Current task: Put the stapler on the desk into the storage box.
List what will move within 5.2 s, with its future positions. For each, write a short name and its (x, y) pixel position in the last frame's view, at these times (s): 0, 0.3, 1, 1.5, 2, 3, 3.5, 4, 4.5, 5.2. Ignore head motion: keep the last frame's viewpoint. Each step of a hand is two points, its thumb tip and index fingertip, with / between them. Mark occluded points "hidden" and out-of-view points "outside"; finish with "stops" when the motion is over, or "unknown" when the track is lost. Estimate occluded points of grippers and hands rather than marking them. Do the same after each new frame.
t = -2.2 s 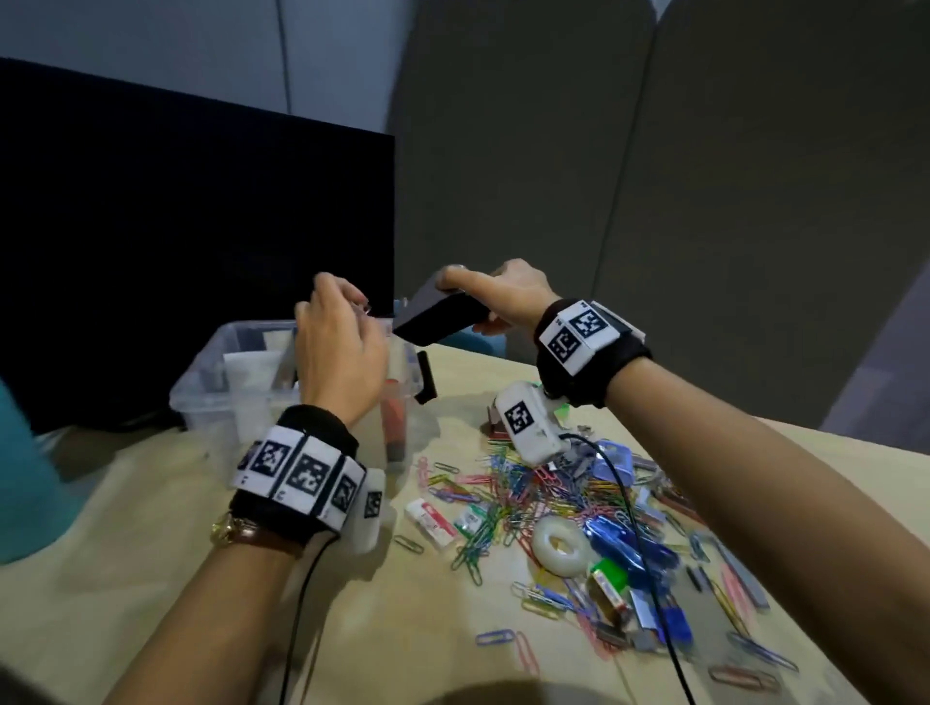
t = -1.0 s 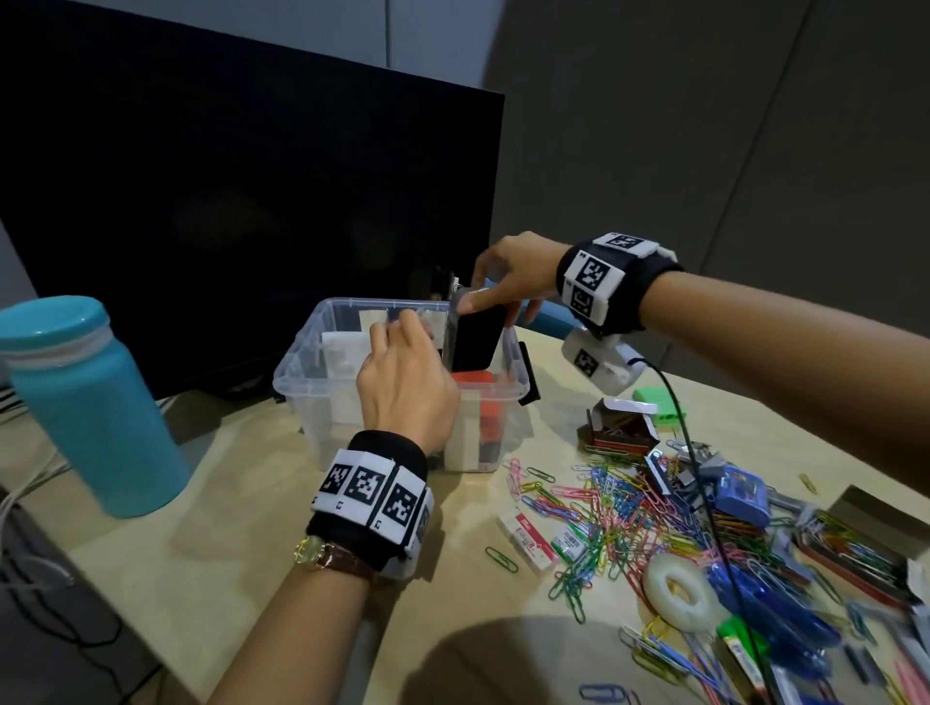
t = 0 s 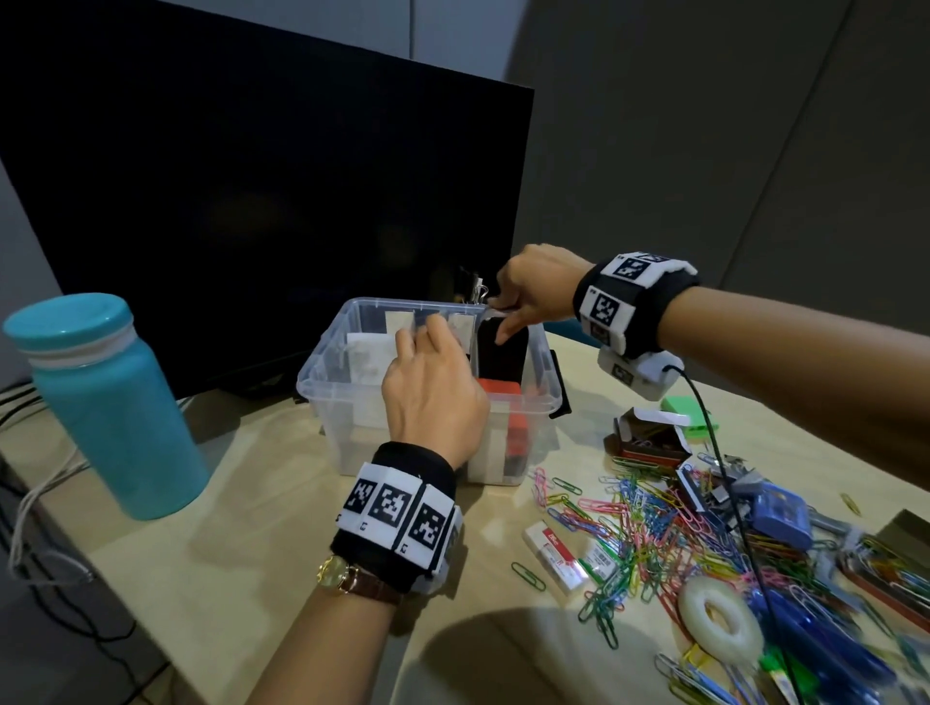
grey tape dispenser with black base: (500, 349) (502, 345) (517, 281) (513, 307) (519, 347) (503, 338) (497, 334) stops
left hand: (453, 365)/(449, 334) (453, 366)/(449, 334) (500, 297)/(453, 278) (508, 297)/(443, 286) (503, 307)/(435, 282) (450, 343)/(437, 313) (454, 349)/(431, 316) (458, 350)/(434, 319) (458, 369)/(440, 328) (459, 373)/(440, 332)
right hand: (489, 333)/(508, 309) (498, 330)/(512, 303) (567, 294)/(544, 257) (530, 325)/(530, 259) (490, 341)/(535, 316) (478, 334)/(533, 313) (514, 307)/(503, 285) (511, 344)/(505, 286) (502, 332)/(499, 295) (496, 333)/(494, 298)

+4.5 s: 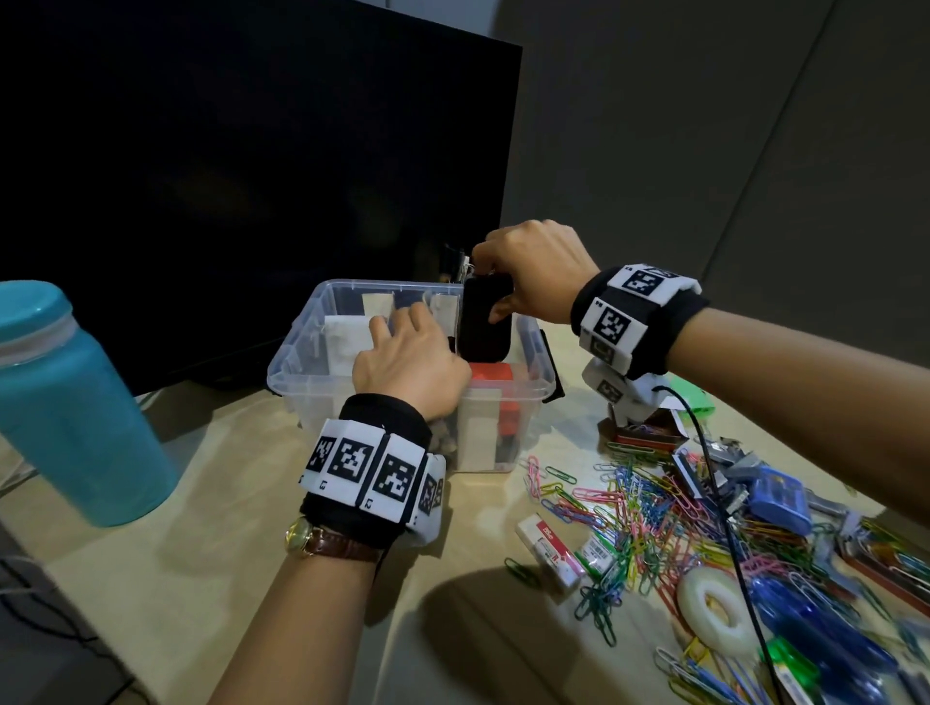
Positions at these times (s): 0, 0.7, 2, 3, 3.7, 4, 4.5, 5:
grey tape dispenser with black base: (484, 317) (481, 321) (456, 247) (428, 286) (439, 289) (442, 283) (434, 256) (517, 238)
left hand: (443, 356)/(424, 311) (445, 360)/(423, 316) (513, 264)/(442, 266) (462, 302)/(398, 291) (472, 315)/(410, 303) (471, 316)/(416, 297) (453, 274)/(439, 264) (416, 250)/(436, 334)
right hand: (489, 314)/(486, 274) (484, 316)/(480, 277) (454, 206)/(452, 188) (481, 346)/(466, 350) (426, 275)/(449, 235) (452, 220)/(462, 187) (484, 304)/(462, 275) (540, 244)/(558, 209)

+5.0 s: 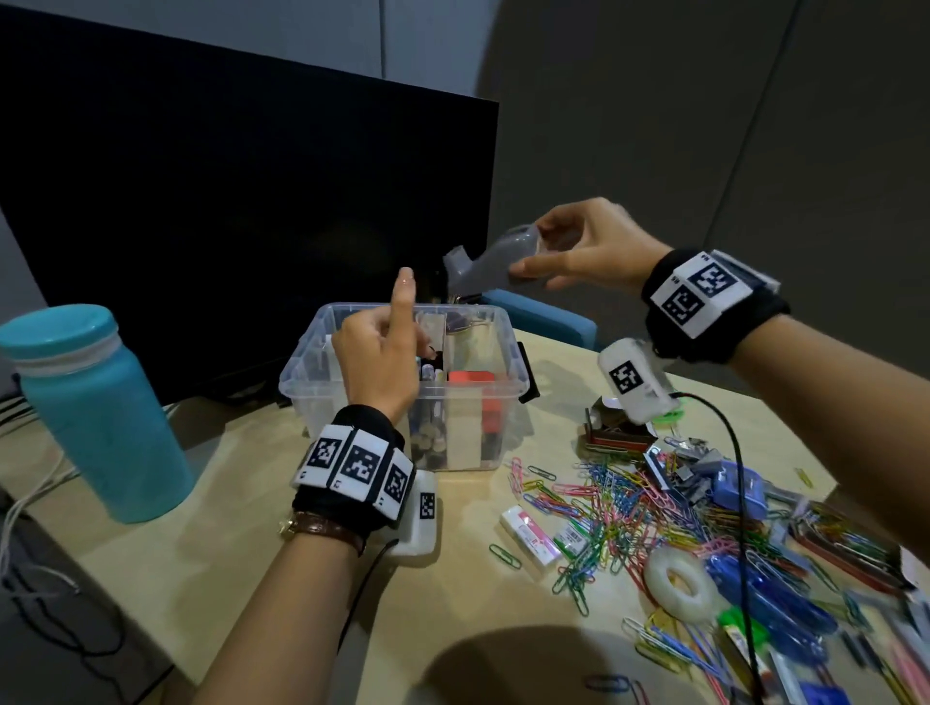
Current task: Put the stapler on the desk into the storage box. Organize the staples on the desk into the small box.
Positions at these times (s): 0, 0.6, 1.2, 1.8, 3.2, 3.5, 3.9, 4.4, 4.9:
grey tape dispenser with black base: (493, 263) (470, 322) (466, 364) (467, 368) hidden hidden hidden hidden hidden
left hand: (405, 272)/(425, 344) (405, 291)/(429, 342) (426, 297)/(424, 348) (416, 321)/(419, 317) outside outside outside (848, 506)/(830, 495) (849, 489)/(834, 458)
right hand: (511, 267)/(528, 238) (464, 320)/(510, 308) (476, 371)/(503, 359) (469, 380)/(463, 390) (800, 372)/(784, 360) outside outside outside outside

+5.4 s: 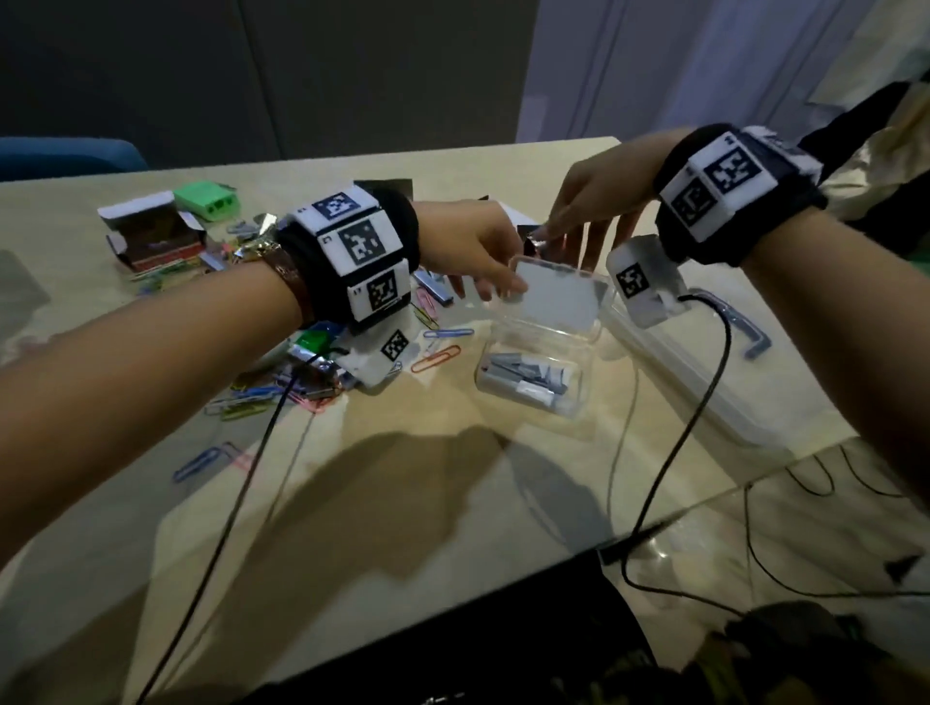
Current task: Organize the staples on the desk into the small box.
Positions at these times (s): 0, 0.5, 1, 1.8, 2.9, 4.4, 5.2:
small clear hinged plastic box: (542, 343) (460, 357) (447, 371) (448, 338) (447, 363) (448, 350) (453, 350)
silver staple strip: (536, 237) (448, 249) (460, 403) hidden hidden hidden hidden
left hand: (525, 284)/(516, 287) (428, 289)/(407, 280) (422, 400)/(406, 397) (430, 391)/(431, 342) (411, 400)/(405, 375) (444, 367)/(419, 350) (432, 382)/(449, 360)
right hand: (535, 236)/(556, 262) (440, 244)/(455, 238) (467, 402)/(459, 392) (481, 360)/(456, 361) (421, 387)/(427, 370) (480, 327)/(483, 317) (495, 348)/(478, 358)

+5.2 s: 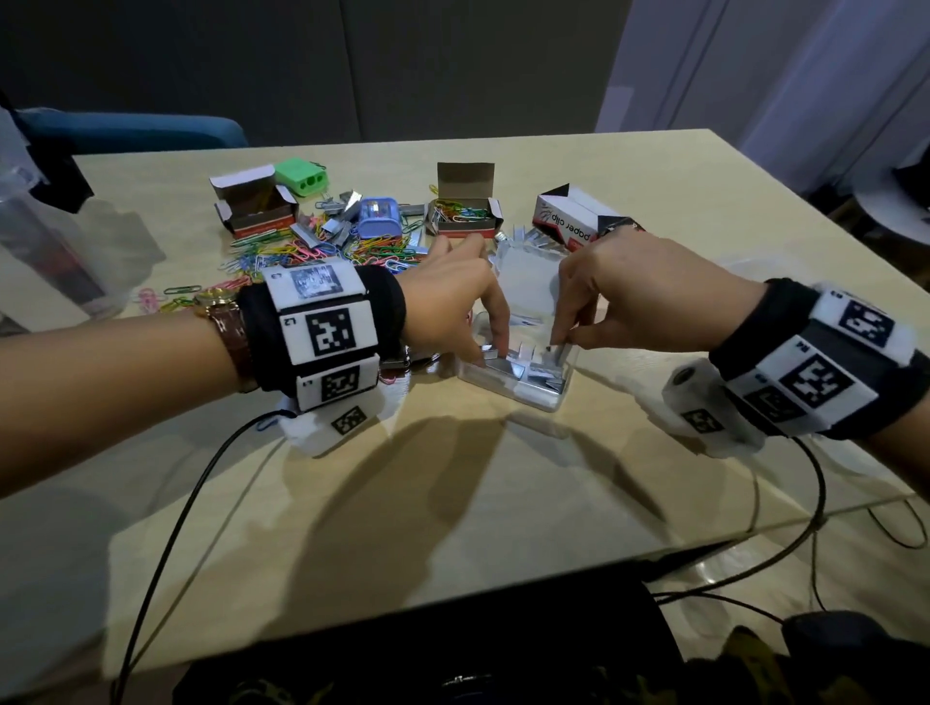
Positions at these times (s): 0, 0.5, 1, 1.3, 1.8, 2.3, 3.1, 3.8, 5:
silver staple strip: (554, 350) (517, 303) (503, 307) (502, 324) (482, 347) (474, 356) (474, 356) hidden hidden
silver staple strip: hidden hidden hidden hidden hidden hidden hidden (477, 384) (493, 342)
left hand: (499, 364)/(518, 345) (522, 322)/(519, 304) (507, 319)/(503, 298) (482, 373)/(487, 327) (463, 373)/(472, 332) (462, 362)/(470, 328) (462, 356)/(468, 331) (464, 360)/(470, 337) (459, 366)/(470, 339)
right hand: (567, 336)/(549, 345) (535, 298)/(528, 284) (516, 324)/(512, 298) (514, 323)/(517, 317) (490, 338)/(502, 331) (524, 332)/(505, 346) (509, 350)/(526, 371) (481, 392)/(477, 383) (502, 360)/(492, 342)

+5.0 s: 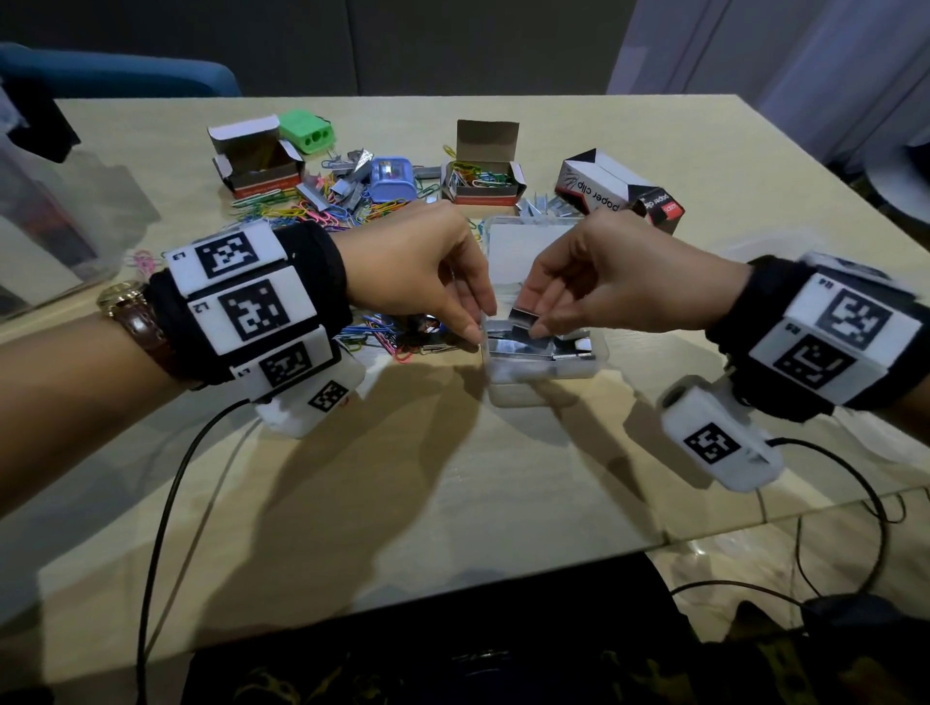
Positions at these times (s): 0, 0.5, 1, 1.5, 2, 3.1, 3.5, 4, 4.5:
silver staple strip: (523, 318) (516, 348) (505, 345) (509, 352) hidden hidden hidden hidden hidden
right hand: (533, 337)/(523, 318) (520, 347)/(517, 335) (521, 353)/(510, 345) (529, 376)/(519, 364) (530, 339)/(506, 339) (506, 348)/(497, 343) (507, 348)/(507, 345) (518, 348)/(496, 352) (540, 337)/(528, 321)

